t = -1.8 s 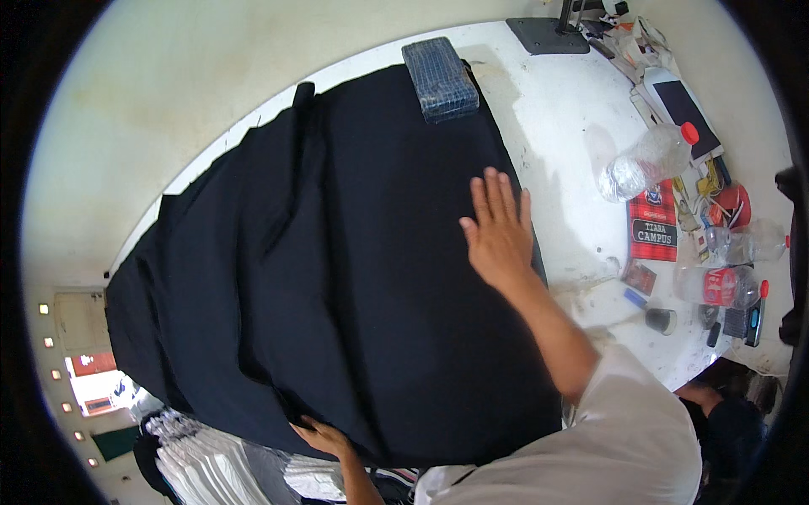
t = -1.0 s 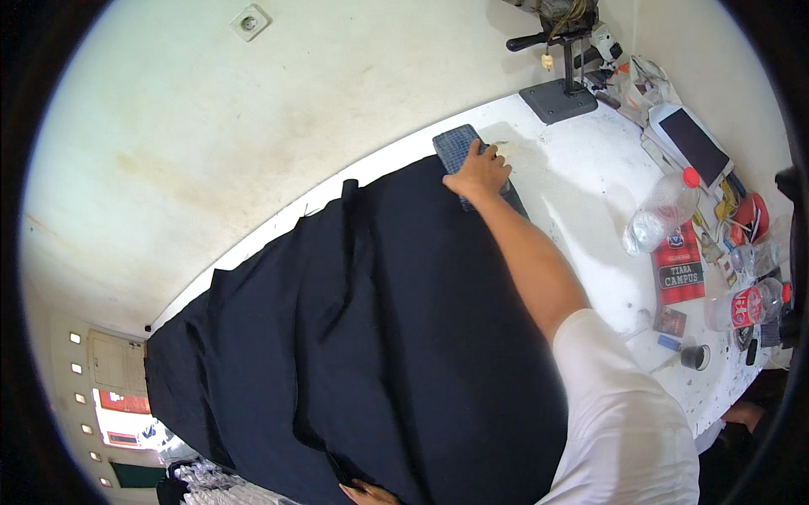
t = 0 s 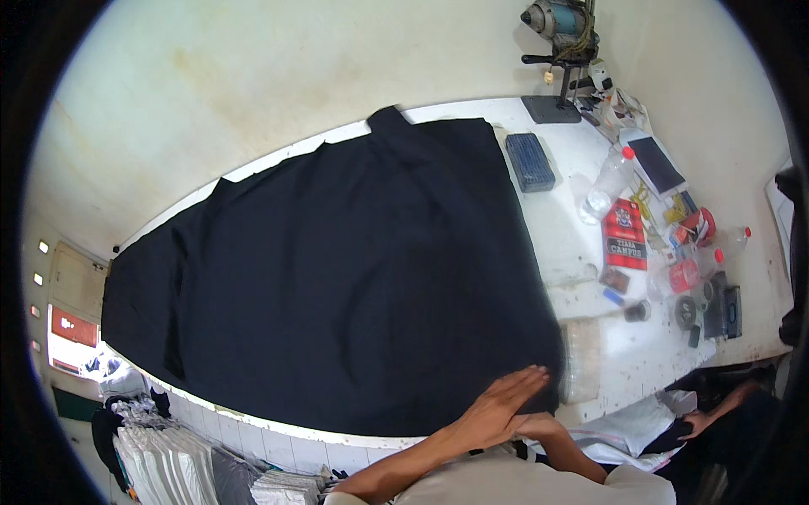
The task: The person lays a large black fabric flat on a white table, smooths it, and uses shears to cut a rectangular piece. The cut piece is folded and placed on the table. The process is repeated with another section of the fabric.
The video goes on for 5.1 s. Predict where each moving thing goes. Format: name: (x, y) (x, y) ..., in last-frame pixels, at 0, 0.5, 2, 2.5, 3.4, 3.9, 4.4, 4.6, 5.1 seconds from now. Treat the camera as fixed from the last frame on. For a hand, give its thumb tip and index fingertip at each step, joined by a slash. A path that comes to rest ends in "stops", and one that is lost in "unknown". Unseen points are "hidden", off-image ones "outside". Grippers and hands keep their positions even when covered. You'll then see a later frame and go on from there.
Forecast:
large black fabric: (348, 284) (314, 291) (321, 300) (341, 298) (345, 316) (337, 317) (304, 317) (281, 326) (282, 327)
left hand: (520, 409)/(540, 374) (359, 405)/(378, 406) (186, 383)/(197, 379) (229, 373)/(233, 375) (219, 384)/(218, 383) (239, 392)/(241, 395) (229, 384)/(234, 380) (208, 381)/(219, 378) (224, 388)/(231, 397)
right hand: (493, 412)/(490, 389) (537, 371)/(536, 361) (537, 380)/(536, 373) (525, 391)/(520, 388) (555, 387)/(553, 384) (554, 391)/(554, 389) (560, 376)/(579, 369) (522, 370)/(534, 347) (532, 363)/(544, 340)

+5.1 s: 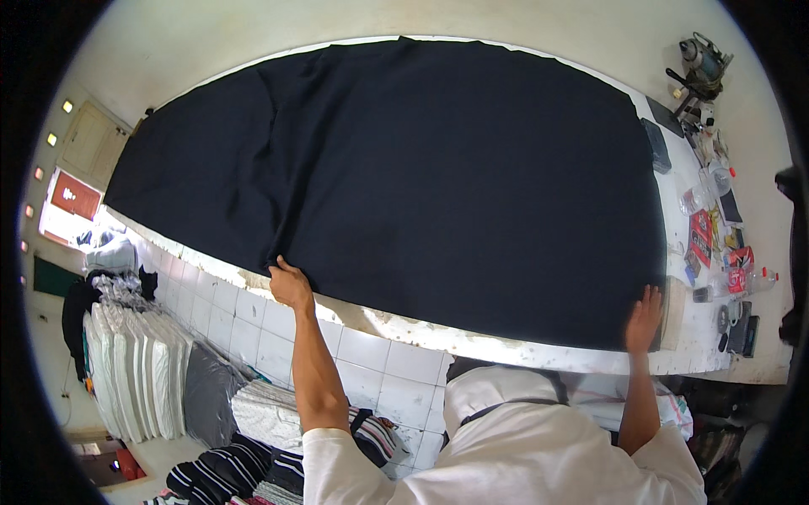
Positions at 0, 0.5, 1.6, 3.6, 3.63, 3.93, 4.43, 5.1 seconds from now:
large black fabric: (411, 189) (492, 176) (515, 145) (408, 182) stops
dark blue wrapped weight block: (655, 145) (655, 145) (655, 145) (627, 93) (628, 92) (630, 99) (630, 99) hidden
beige brick weight: (674, 313) (670, 304) (672, 249) (672, 249) (672, 249) hidden hidden hidden
left hand: (280, 253)/(282, 270) (422, 272)/(400, 251) (597, 182)/(591, 166) (605, 190)/(608, 181) (583, 185)/(587, 173) (441, 293)/(420, 271) (382, 336)/(403, 322) (226, 396)/(231, 402)
right hand: (640, 301)/(649, 285) (652, 311)/(677, 296) (646, 146)/(649, 144) (613, 99)/(624, 93) (612, 99)/(624, 93) (629, 159)/(636, 150) (258, 264)/(250, 243) (151, 222)/(155, 222)

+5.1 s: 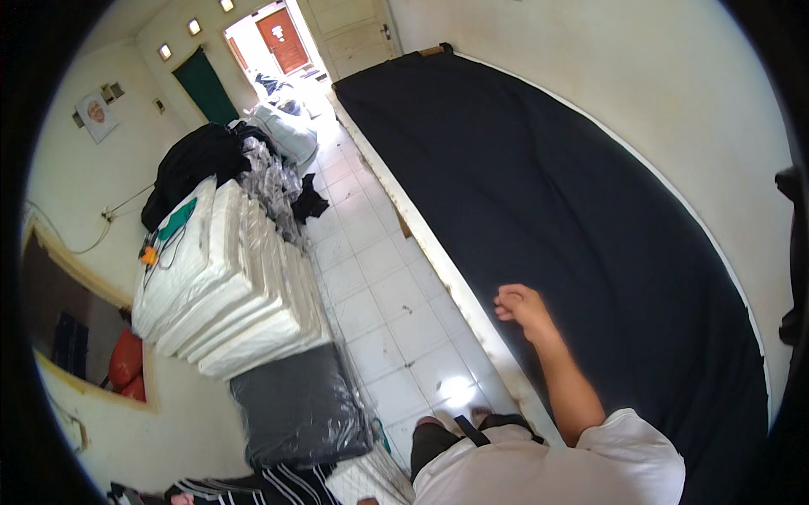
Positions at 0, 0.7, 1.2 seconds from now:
left hand: (375, 487)/(370, 490) (327, 151)/(329, 150) (422, 26)/(426, 26)
right hand: (502, 292)/(500, 290) (439, 144)/(432, 144) (404, 54)/(414, 69)

